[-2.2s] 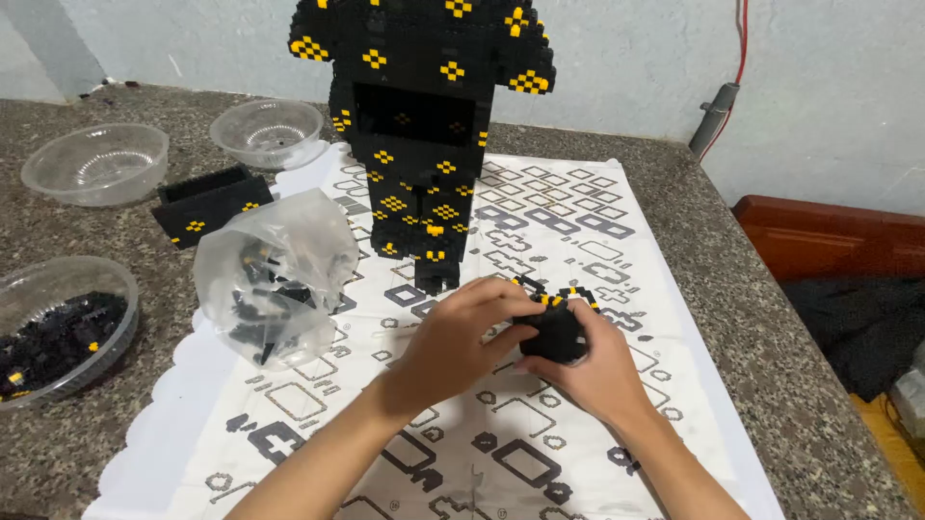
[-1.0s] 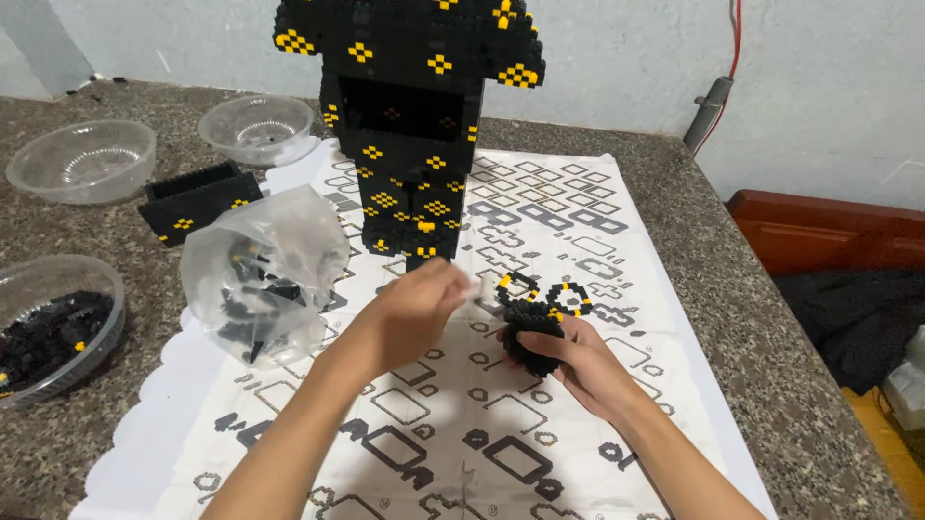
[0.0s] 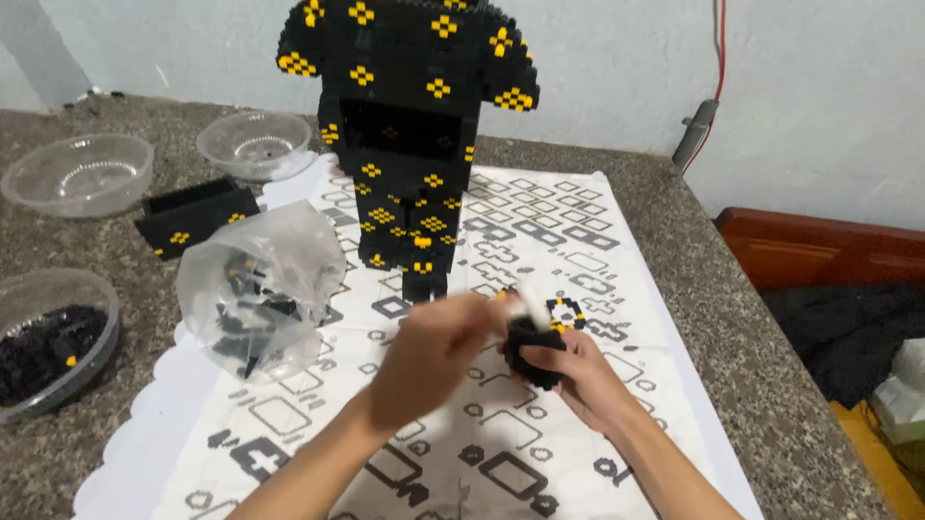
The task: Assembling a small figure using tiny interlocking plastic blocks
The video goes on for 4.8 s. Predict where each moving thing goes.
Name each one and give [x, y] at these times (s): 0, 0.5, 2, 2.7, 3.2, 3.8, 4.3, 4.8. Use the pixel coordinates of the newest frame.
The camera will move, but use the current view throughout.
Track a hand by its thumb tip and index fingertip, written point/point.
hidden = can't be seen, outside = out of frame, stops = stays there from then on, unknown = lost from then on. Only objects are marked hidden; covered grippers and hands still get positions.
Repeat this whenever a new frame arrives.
small black block assembly with yellow marks: [535, 352] [551, 353] [580, 346] [556, 335] [558, 339] [587, 348] [610, 400] [586, 382]
small white plastic hammer: [525, 300] [513, 280] [560, 366] [526, 312] [523, 321] [535, 313] [596, 367] [573, 342]
left hand: [499, 320]/[504, 336] [488, 298]/[501, 277] [543, 376]/[552, 370] [546, 339]/[529, 302] [513, 342]/[523, 331] [521, 339]/[529, 307] [591, 390]/[590, 377] [570, 373]/[571, 350]
right hand: [527, 358]/[514, 350] [558, 352]/[519, 333] [594, 335]/[551, 334] [570, 344]/[533, 314] [576, 346]/[530, 331] [620, 349]/[568, 353] [637, 384]/[562, 369] [615, 375]/[547, 359]

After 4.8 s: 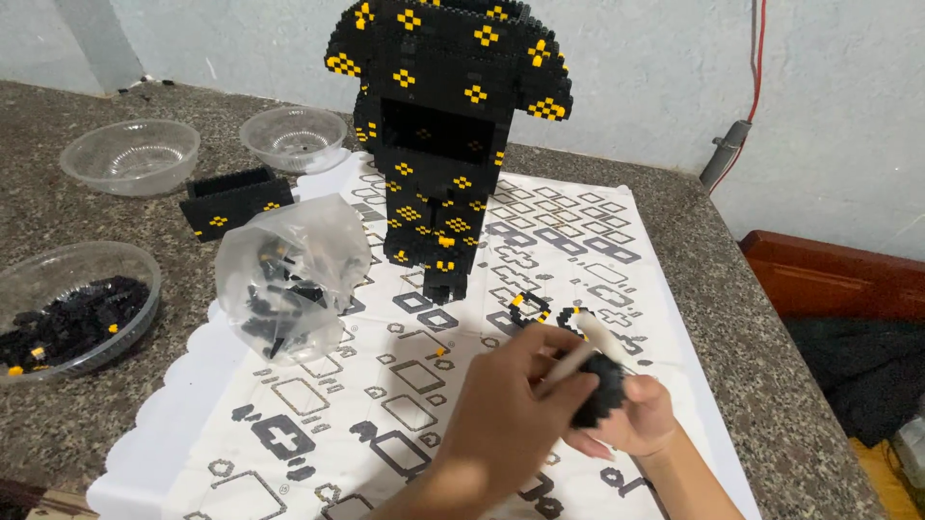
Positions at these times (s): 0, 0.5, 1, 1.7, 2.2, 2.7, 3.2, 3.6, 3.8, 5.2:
small black block assembly with yellow marks: [597, 390] [552, 343] [571, 343] [581, 345] [582, 335] [581, 329] [576, 331] [578, 330] [579, 328] [561, 339]
small white plastic hammer: [587, 348] [522, 291] [554, 307] [562, 326] [552, 299] [549, 281] [546, 274] [557, 285] [554, 285] [574, 294]
left hand: [582, 377]/[584, 356] [542, 318]/[538, 309] [551, 331]/[550, 356] [544, 345]/[562, 324] [538, 319]/[547, 291] [531, 304]/[546, 273] [530, 297]/[546, 276] [543, 307]/[554, 319] [542, 304]/[554, 280] [547, 316]/[555, 282]
right hand: [626, 386]/[559, 366] [598, 347]/[533, 321] [594, 359]/[558, 324] [591, 361]/[563, 318] [609, 336]/[567, 315] [609, 332]/[561, 308] [603, 330]/[557, 310] [600, 325]/[558, 310] [602, 322]/[562, 313] [578, 340]/[546, 340]

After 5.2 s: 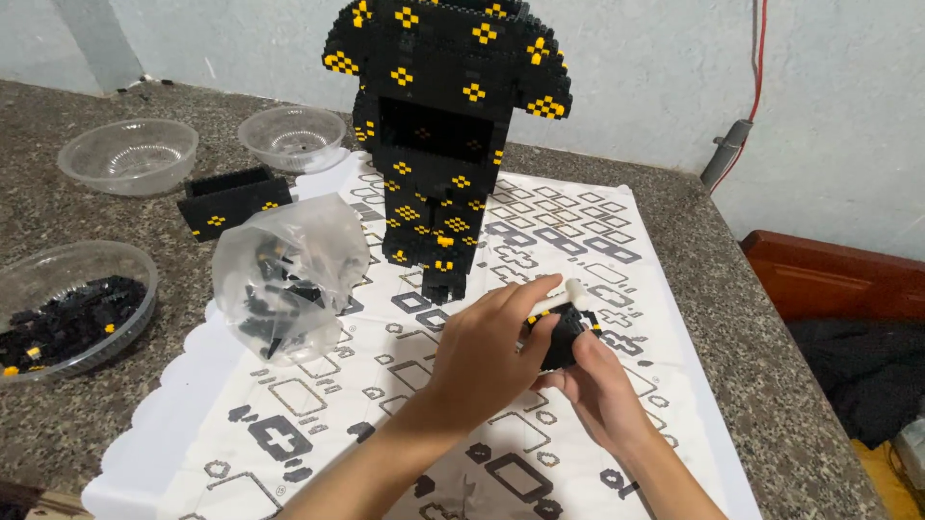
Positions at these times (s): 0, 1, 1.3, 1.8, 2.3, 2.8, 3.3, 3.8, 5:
small white plastic hammer: [574, 293] [591, 336] [562, 298] [547, 298] [551, 306] [560, 326] [537, 299] [538, 307] [540, 299]
left hand: [546, 315]/[554, 280] [548, 326]/[575, 287] [555, 307]/[563, 278] [546, 322]/[552, 287] [533, 316]/[550, 287] [524, 331]/[547, 299] [534, 310]/[541, 292] [545, 323]/[540, 338] [540, 318]/[547, 316]
right hand: [578, 339]/[546, 340] [586, 360]/[563, 331] [591, 355]/[544, 321] [582, 335]/[538, 308] [559, 349]/[542, 304] [544, 355]/[564, 309] [578, 342]/[544, 323] [577, 334]/[538, 327] [591, 319]/[536, 320]

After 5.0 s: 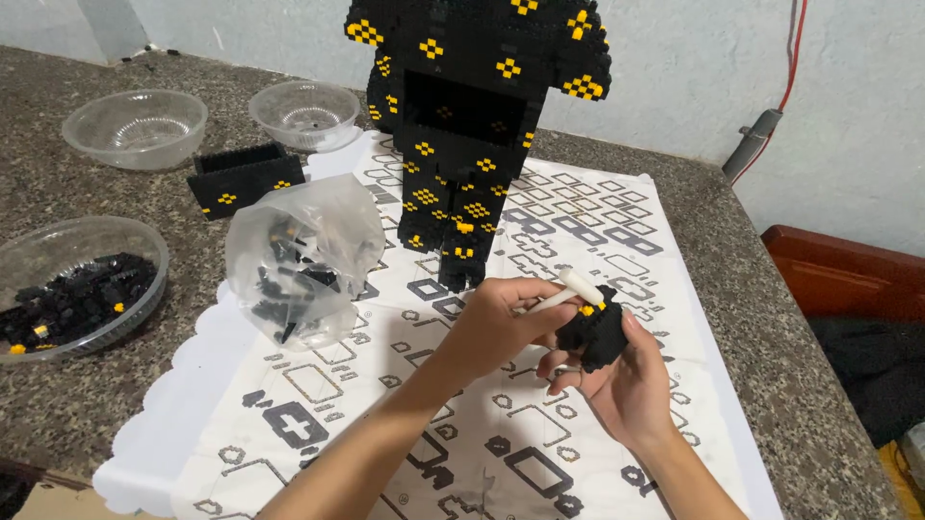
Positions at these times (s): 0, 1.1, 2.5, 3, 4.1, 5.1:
small black block assembly with yellow marks: [593, 334] [556, 337] [589, 332] [575, 332] [566, 343] [579, 324]
small white plastic hammer: [569, 292] [545, 284] [558, 295] [582, 308] [574, 316] [566, 300]
left hand: [570, 312]/[576, 310] [558, 301]/[565, 298] [558, 314]/[570, 292] [562, 323]/[582, 298] [559, 327]/[579, 313] [573, 324]/[574, 293]
right hand: [621, 314]/[561, 313] [571, 339]/[544, 321] [619, 331]/[573, 308] [596, 337]/[581, 301] [557, 376]/[582, 299] [567, 355]/[585, 302]

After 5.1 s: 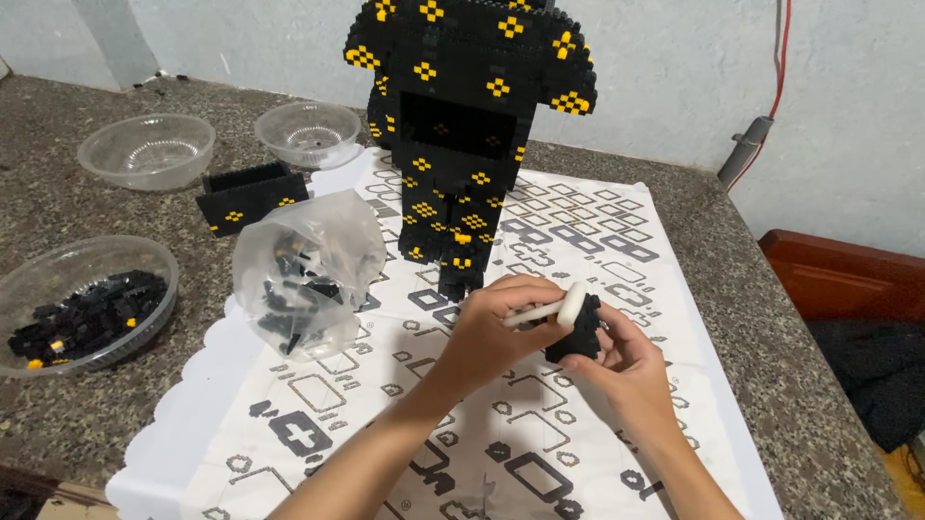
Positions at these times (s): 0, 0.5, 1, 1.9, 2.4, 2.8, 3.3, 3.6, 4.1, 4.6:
small black block assembly with yellow marks: [574, 329] [591, 331] [599, 333] [604, 341] [609, 344] [607, 343] [613, 342] [594, 335] stops
small white plastic hammer: [559, 306] [557, 308] [560, 313] [574, 375] [567, 397] [581, 402] [574, 402] [555, 372] [579, 405] [581, 398]
left hand: [567, 330]/[567, 299] [570, 337]/[574, 310] [571, 349]/[579, 314] [570, 333]/[593, 326] [602, 354]/[591, 317] [599, 346]/[597, 319] [605, 372]/[595, 317] [574, 363]/[591, 304] [595, 378]/[599, 342] [590, 359]/[596, 334]
right hand: [564, 361]/[580, 308] [552, 372]/[607, 286] [555, 365]/[597, 291] [556, 362]/[611, 302] [571, 365]/[624, 306] [563, 362]/[620, 308] [577, 369]/[623, 306] [563, 367]/[585, 296] [555, 367]/[584, 292] [557, 362]/[592, 286]

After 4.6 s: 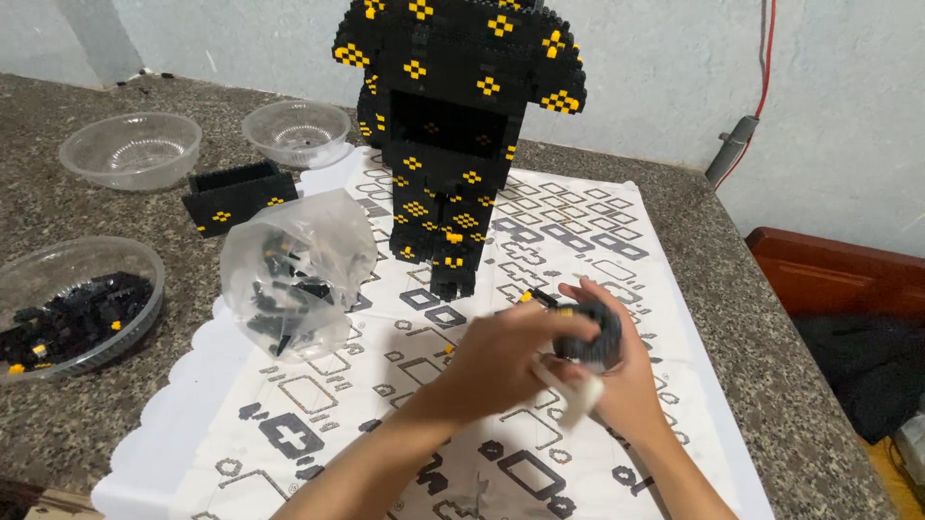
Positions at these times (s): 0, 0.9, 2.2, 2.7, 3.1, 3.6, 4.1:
small black block assembly with yellow marks: [587, 334] [602, 312] [626, 299] [614, 302] [601, 301] [592, 304] [593, 305]
small white plastic hammer: [572, 396] [494, 309] hidden hidden hidden hidden hidden
black and yellow block ring: [538, 300] [538, 300] [538, 328] [531, 291] [534, 283] [540, 284] [532, 292]
left hand: [581, 357]/[586, 332] [487, 302]/[488, 294] [549, 347]/[528, 330] [541, 320]/[526, 271] [540, 308]/[532, 257] [540, 312]/[525, 262] [528, 280]/[529, 262]
right hand: [549, 361]/[583, 285] [559, 335]/[608, 278] [605, 305]/[623, 289] [610, 302]/[611, 286] [592, 313]/[603, 284] [581, 332]/[600, 284] [581, 329]/[601, 287]

